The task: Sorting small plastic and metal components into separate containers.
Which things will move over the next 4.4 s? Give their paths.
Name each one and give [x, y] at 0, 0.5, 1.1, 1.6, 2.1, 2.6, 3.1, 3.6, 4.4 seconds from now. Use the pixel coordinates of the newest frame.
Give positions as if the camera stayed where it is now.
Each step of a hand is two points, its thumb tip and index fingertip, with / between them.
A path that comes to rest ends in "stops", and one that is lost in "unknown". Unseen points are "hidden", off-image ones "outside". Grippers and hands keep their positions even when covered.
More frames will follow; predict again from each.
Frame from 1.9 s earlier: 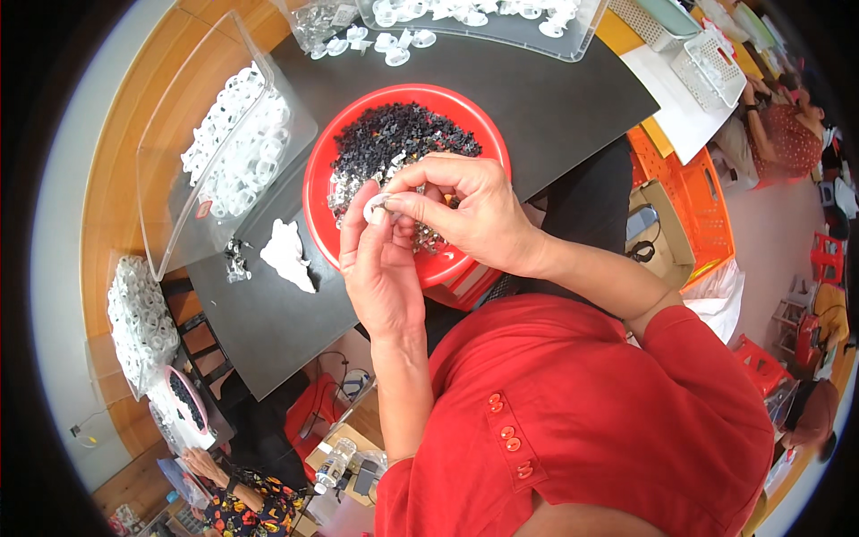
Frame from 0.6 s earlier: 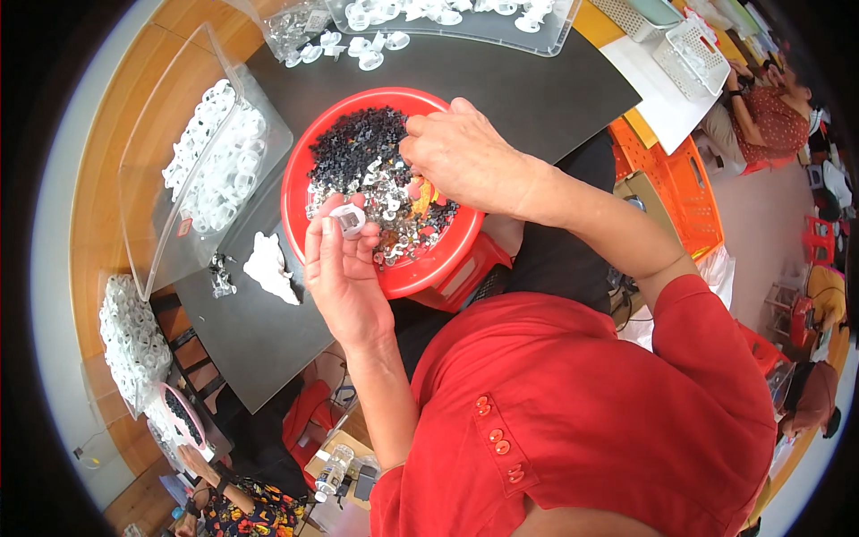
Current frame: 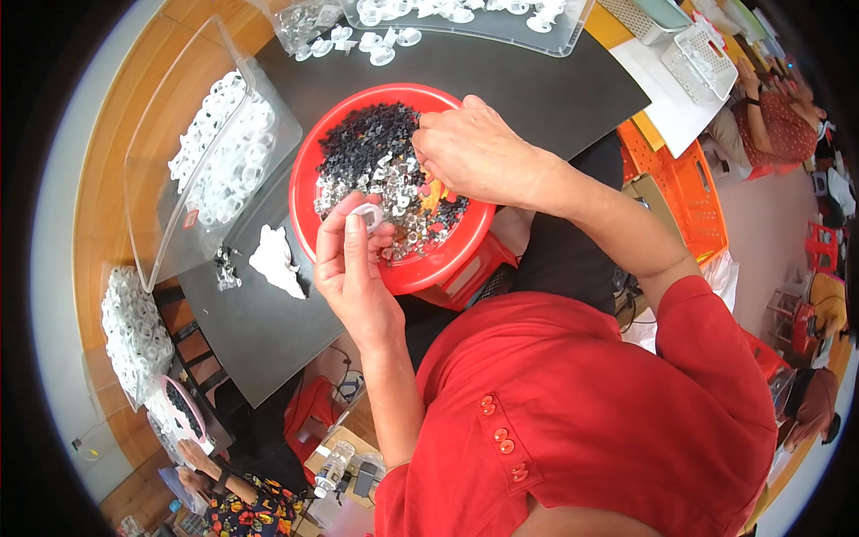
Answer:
small black plastic clip: hidden hidden hidden [392, 187] [386, 199] [389, 209] [392, 219] [386, 209] hidden
left hand: [350, 217]/[353, 197] [359, 217]/[361, 197] [362, 218]/[361, 196] [392, 203]/[378, 186] [375, 215]/[385, 200] [376, 216]/[380, 202] [378, 218]/[386, 211] [355, 216]/[362, 181] [362, 226]/[356, 193]
right hand: [435, 165]/[441, 160] [433, 175]/[431, 165] [431, 171]/[428, 166] [401, 185]/[399, 195] [414, 205]/[405, 197] [408, 213]/[393, 203] [409, 211]/[401, 200] [405, 213]/[405, 196] [392, 235]/[393, 212]

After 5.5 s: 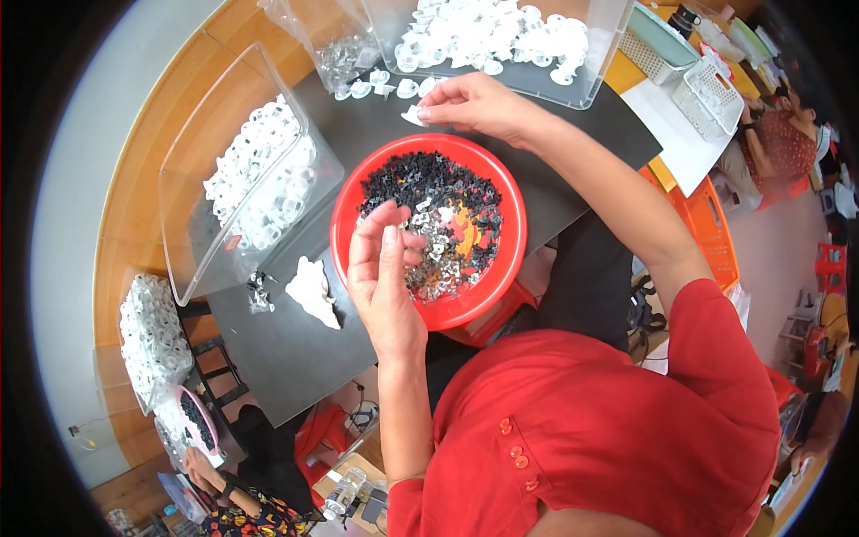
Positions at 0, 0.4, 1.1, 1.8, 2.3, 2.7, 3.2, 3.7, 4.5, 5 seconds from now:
white round plastic cap: [416, 115] [422, 212] [390, 219] [374, 258] [381, 261] [407, 263] [407, 267] [406, 271] [425, 252] [421, 251]
left hand: [390, 229]/[389, 204] [416, 219]/[406, 177] [374, 234]/[363, 200] [353, 258]/[356, 228] [364, 261]/[364, 232] [387, 255]/[394, 238] [420, 251]/[415, 247] [415, 253]/[415, 252] [394, 251]/[409, 226] [389, 253]/[406, 225]
right hand: [425, 107]/[428, 106] [436, 186]/[427, 224] [399, 214]/[394, 213] [442, 247]/[438, 237] [442, 241]/[442, 226] [433, 230]/[431, 224] [432, 238]/[430, 233] [438, 242]/[439, 235] [447, 253]/[439, 243] [436, 243]/[431, 231]

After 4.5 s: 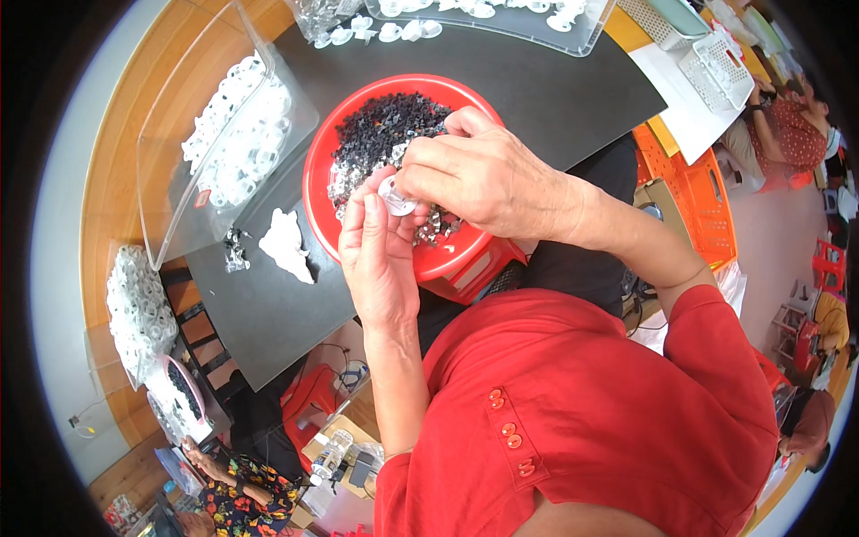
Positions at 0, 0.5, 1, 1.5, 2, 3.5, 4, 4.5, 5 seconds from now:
white round plastic cap: [399, 196] [394, 194] [381, 196] [343, 184] [340, 209] [395, 192] [389, 199] [382, 202] [197, 82]
left hand: [366, 196]/[385, 169] [361, 198]/[381, 168] [378, 199]/[369, 167] [333, 198]/[321, 155] [328, 220]/[321, 179] [372, 206]/[379, 168] [370, 214]/[374, 174] [370, 210]/[374, 178] [146, 165]/[215, 89]
right hand: [426, 197]/[416, 187] [413, 186]/[407, 174] [403, 190]/[400, 186] [402, 139]/[398, 136] [445, 186]/[442, 176] [421, 200]/[428, 188] [413, 212]/[410, 198] [401, 219]/[401, 202] [429, 47]/[431, 34]

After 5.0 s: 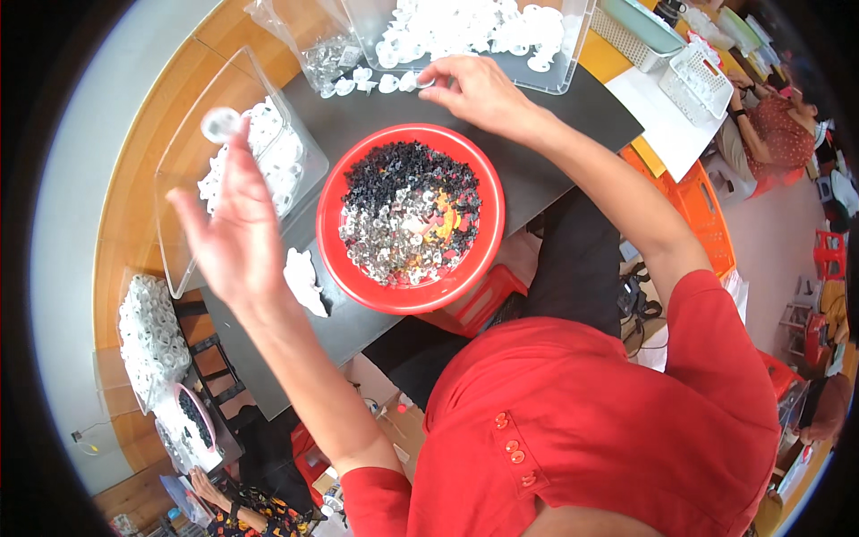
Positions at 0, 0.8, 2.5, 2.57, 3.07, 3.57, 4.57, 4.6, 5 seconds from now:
white round plastic cap: [408, 82] [391, 162] [368, 256] [373, 256] [397, 254] [405, 241] [394, 238] stops
left hand: [175, 196]/[237, 133] [368, 212]/[370, 184] [358, 257]/[352, 235] [369, 254]/[362, 235] [400, 241]/[401, 237] [394, 237]/[391, 224] [407, 246]/[377, 220] [406, 246]/[377, 220] [385, 244]/[376, 216]
right hand: [425, 97]/[427, 84] [411, 177]/[383, 148] [420, 213]/[424, 210] [418, 215]/[422, 209] [403, 218]/[404, 223] [406, 218]/[413, 214] [421, 233]/[415, 227] [419, 229]/[413, 223] [404, 227]/[405, 228]

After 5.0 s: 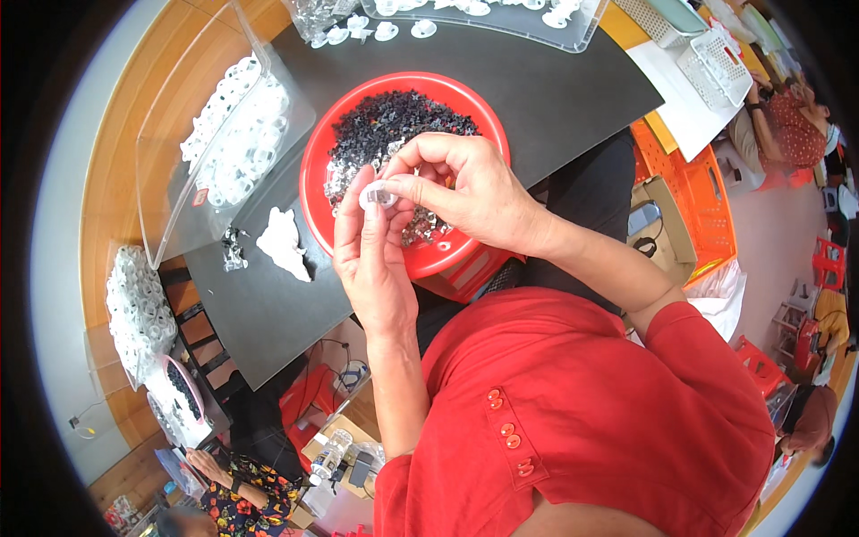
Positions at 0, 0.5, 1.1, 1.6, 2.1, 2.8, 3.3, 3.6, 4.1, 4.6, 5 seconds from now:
white round plastic cap: [378, 197] [364, 193] [363, 197] [352, 208] [408, 215] [396, 198] [388, 184] [380, 190] [374, 193] [369, 167] hidden
small black plastic clip: hidden hidden hidden hidden [401, 190] [397, 188] [389, 187] [380, 195] hidden hidden hidden
left hand: [372, 204]/[363, 173] [360, 199]/[354, 171] [353, 204]/[349, 173] [337, 217]/[334, 185] [393, 194]/[403, 187] [385, 198]/[384, 175] [375, 198]/[372, 166] [371, 211]/[364, 179] [379, 208]/[363, 181] [359, 174]/[352, 147] [229, 159]/[282, 110]
right hand: [394, 185]/[395, 186] [389, 192]/[386, 184] [405, 163]/[405, 159] [438, 173]/[441, 161] [426, 198]/[419, 183] [422, 194]/[422, 182] [414, 188]/[415, 174] [400, 200]/[403, 184] [392, 202]/[396, 186] [437, 139]/[435, 131] [427, 31]/[426, 20]

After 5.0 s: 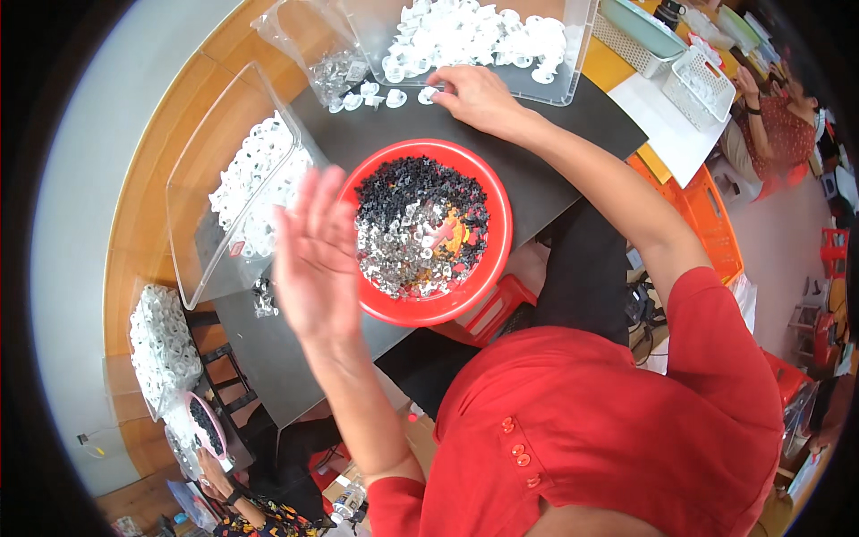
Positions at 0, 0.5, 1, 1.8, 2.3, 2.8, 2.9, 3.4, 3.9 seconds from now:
white round plastic cap: [428, 95] [432, 127] [418, 222] [372, 249] [359, 258] [333, 284] [335, 279] [319, 276] [314, 277]
left hand: [271, 217]/[314, 174] [402, 232]/[405, 216] [413, 238]/[408, 231] [363, 263]/[350, 237] [351, 274]/[338, 246] [337, 288]/[317, 273] [340, 282]/[322, 268] [313, 283]/[301, 268] [308, 285]/[297, 269]
right hand: [433, 95]/[431, 84] [443, 122]/[437, 124] [436, 205]/[417, 201] [443, 220]/[439, 213] [453, 199]/[454, 193] [517, 141]/[520, 140] [512, 148]/[515, 145] [504, 149]/[510, 141] [502, 148]/[508, 137]

